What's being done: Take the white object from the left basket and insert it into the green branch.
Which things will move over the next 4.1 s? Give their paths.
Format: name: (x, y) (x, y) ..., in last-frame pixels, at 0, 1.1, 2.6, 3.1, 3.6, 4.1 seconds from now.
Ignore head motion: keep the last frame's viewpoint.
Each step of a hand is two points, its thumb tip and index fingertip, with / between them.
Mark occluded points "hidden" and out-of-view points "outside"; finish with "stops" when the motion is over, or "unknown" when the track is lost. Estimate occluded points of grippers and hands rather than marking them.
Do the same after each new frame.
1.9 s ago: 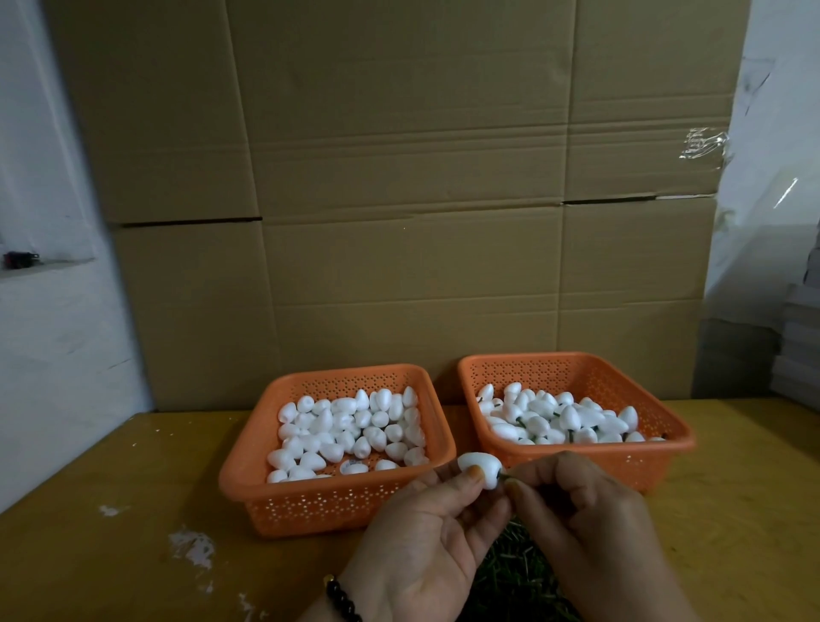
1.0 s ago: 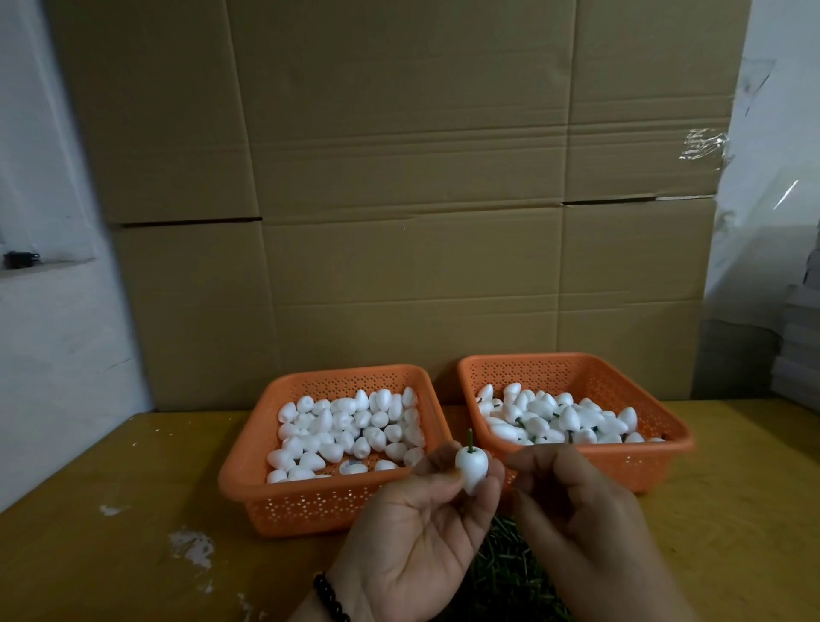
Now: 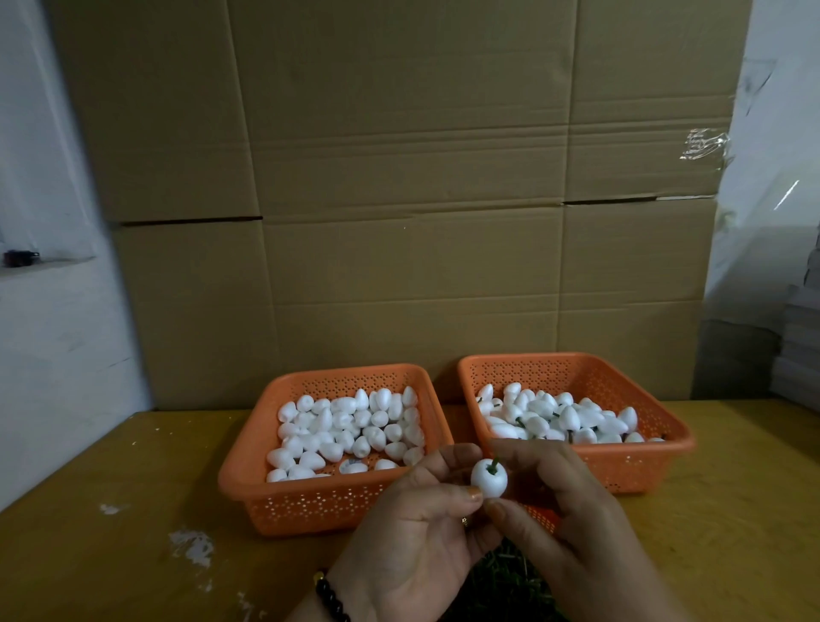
white foam bud: (386, 466) (386, 466) hidden (400, 428) (401, 416) (432, 458)
left hand: (494, 519)/(503, 462) (489, 499)/(494, 477) unknown
right hand: (484, 503)/(483, 450) (602, 417)/(611, 409) (452, 587)/(442, 559) (454, 587)/(440, 555) stops

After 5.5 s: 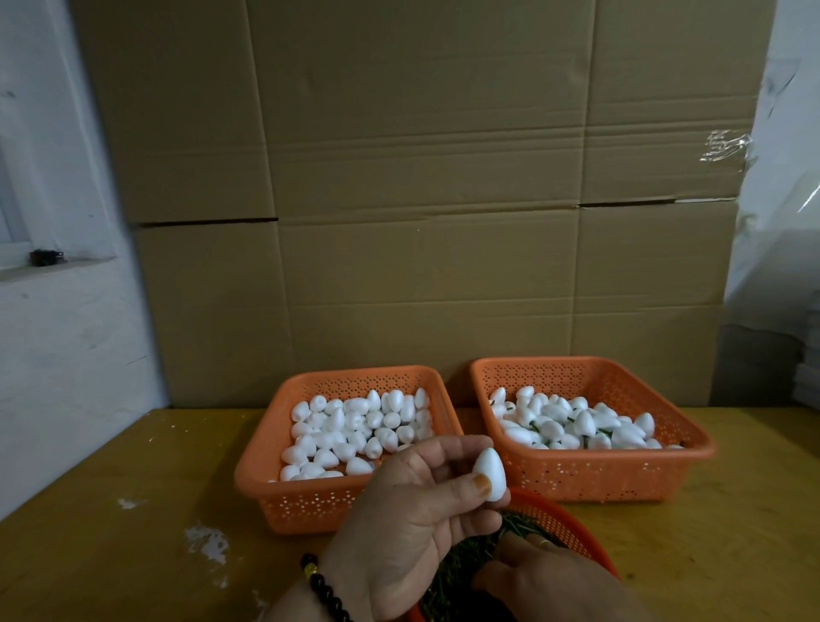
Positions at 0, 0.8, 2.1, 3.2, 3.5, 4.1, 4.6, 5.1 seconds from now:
white foam bud: (489, 473) (500, 498) (477, 443) (470, 459) (459, 454) (465, 454) (468, 456) (471, 462)
short green stem: hidden hidden hidden hidden hidden (501, 481) (504, 471) (507, 461)
left hand: (501, 500)/(508, 457) (502, 530)/(535, 464) (478, 452)/(507, 448) (477, 473)/(493, 441) (467, 463)/(484, 447) (472, 462)/(487, 448) (476, 468)/(485, 445) (485, 481)/(482, 445)
right hand: (479, 594)/(455, 563) (490, 585)/(472, 566) (478, 587)/(453, 563) (492, 561)/(496, 554) (509, 523)/(479, 506) (507, 496)/(491, 490) (498, 527)/(477, 483) (519, 477)/(513, 465)

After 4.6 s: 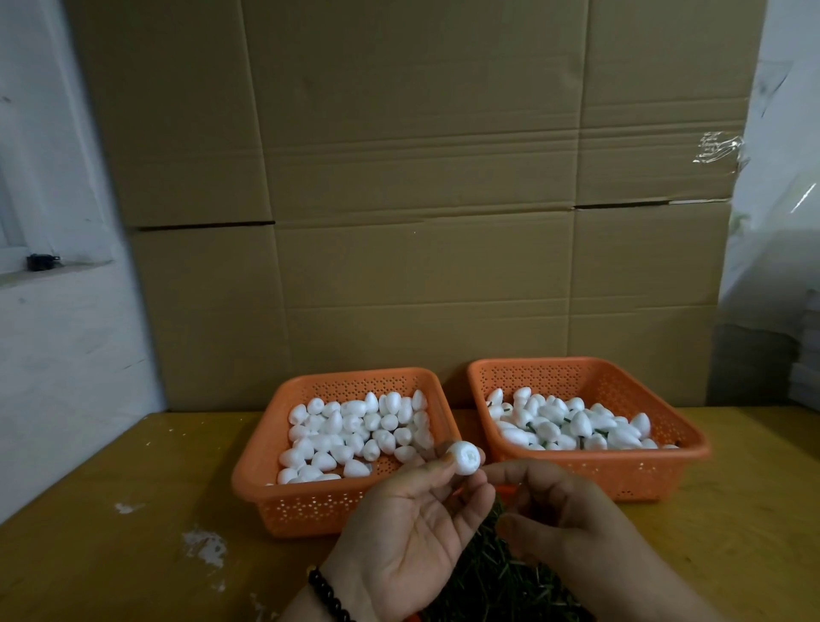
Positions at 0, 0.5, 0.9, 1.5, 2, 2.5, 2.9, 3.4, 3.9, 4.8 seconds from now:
white foam bud: (464, 458) (467, 464) (470, 463) (480, 471) (482, 473) (483, 473) (483, 473) (480, 471) (481, 474) (491, 476)
left hand: (471, 469)/(480, 447) (481, 483)/(478, 446) (486, 487)/(481, 447) (501, 503)/(495, 454) (501, 508)/(498, 460) (501, 508)/(501, 461) (503, 509)/(499, 462) (497, 503)/(498, 458) (500, 510)/(498, 464) (500, 489)/(517, 473)
right hand: (494, 528)/(473, 484) (515, 478)/(508, 467) (513, 494)/(510, 472) (501, 502)/(505, 483) (500, 501)/(504, 484) (502, 504)/(503, 484) (502, 503)/(504, 484) (503, 501)/(506, 482) (503, 504)/(503, 481) (492, 524)/(492, 466)

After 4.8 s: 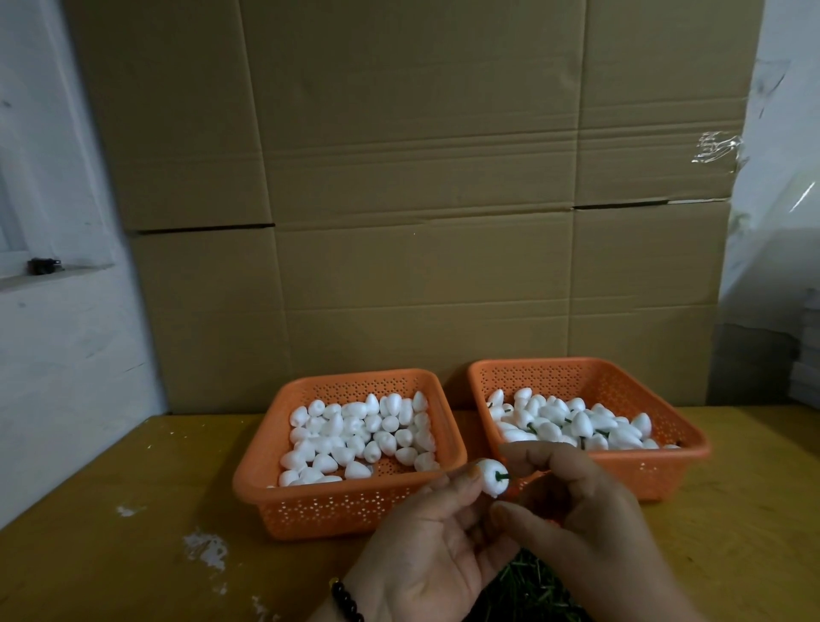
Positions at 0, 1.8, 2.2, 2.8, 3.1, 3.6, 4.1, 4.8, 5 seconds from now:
white foam bud: (492, 477) (540, 426) hidden hidden hidden hidden hidden hidden hidden
white foam bud: (357, 471) (357, 471) (357, 471) (357, 471) (373, 453) (398, 426) (415, 408) (434, 418) (446, 426)
left hand: (501, 490)/(518, 474) (533, 419)/(535, 410) (487, 409)/(493, 418) (368, 477)/(366, 464) (370, 474)/(376, 444) (398, 448)/(404, 422) (429, 427)/(451, 398) (450, 429)/(460, 405) (460, 441)/(467, 407)

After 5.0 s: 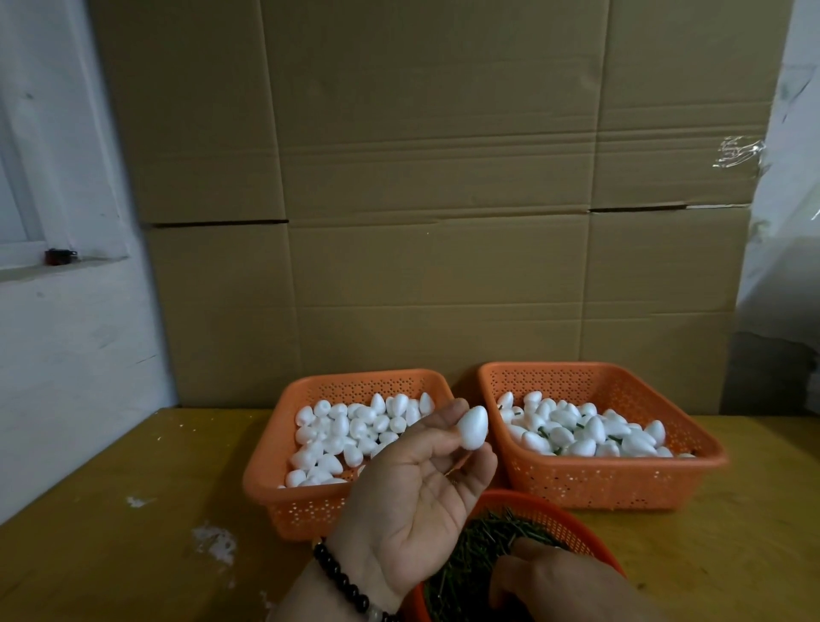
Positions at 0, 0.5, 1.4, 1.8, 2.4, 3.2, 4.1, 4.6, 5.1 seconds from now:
white foam bud: (471, 427) (490, 444) (455, 422) (453, 429) (484, 445) (508, 459) (514, 461) stops
left hand: (476, 443)/(482, 408) (500, 472)/(500, 431) (455, 419)/(481, 413) (447, 417)/(480, 417) (488, 441)/(514, 454) (509, 464)/(534, 474) (523, 470)/(540, 468) (527, 473)/(542, 469) (521, 473)/(542, 475)
right hand: (484, 598)/(463, 575) (486, 594)/(462, 573) (502, 576)/(480, 562) (500, 559)/(497, 551) (554, 479)/(543, 469) (538, 481)/(543, 478) (540, 482)/(545, 479) (539, 482)/(545, 479) (537, 480)/(538, 475)

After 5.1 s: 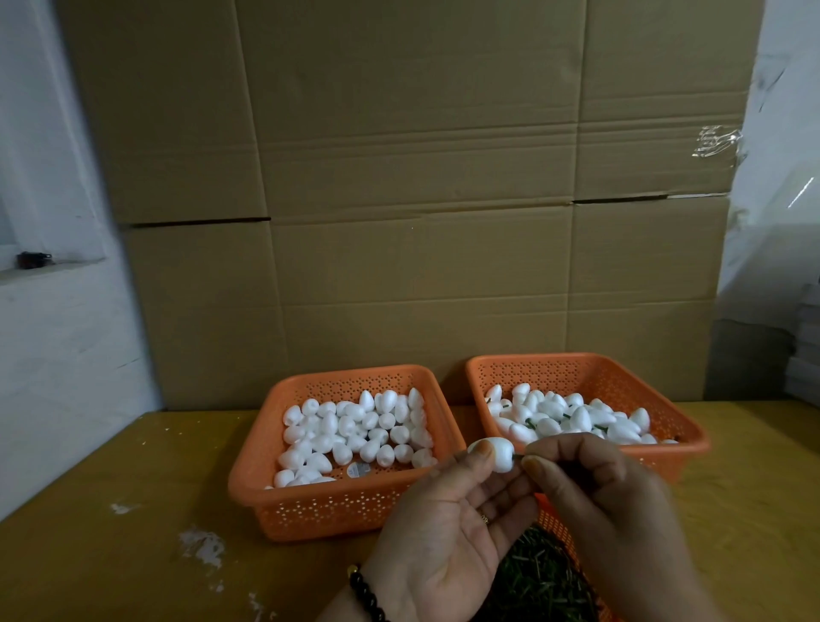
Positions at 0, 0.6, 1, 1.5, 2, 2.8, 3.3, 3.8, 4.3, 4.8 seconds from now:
white foam bud: (496, 454) (498, 452) (520, 452) (580, 410) hidden hidden hidden hidden hidden hidden
short green stem: (518, 457) (510, 448) (529, 437) hidden hidden hidden hidden hidden hidden hidden
white foam bud: hidden (426, 462) (426, 462) (426, 462) (426, 462) hidden hidden (422, 431) (440, 431) (462, 451)
left hand: (505, 466)/(526, 467) (497, 448)/(543, 462) (498, 442)/(569, 472) (507, 469)/(513, 468) (503, 470)/(507, 461) (427, 464)/(435, 445) (414, 483)/(432, 456) (423, 443)/(427, 432) (455, 464)/(439, 422) (473, 481)/(467, 440)
right hand: (522, 472)/(522, 466) (502, 501)/(516, 442) (506, 482)/(516, 449) (579, 410)/(578, 403) (578, 388)/(588, 366) (462, 591)/(433, 553) (463, 588)/(437, 550) (464, 587)/(441, 553) (460, 583)/(439, 553) (463, 589)/(442, 563)

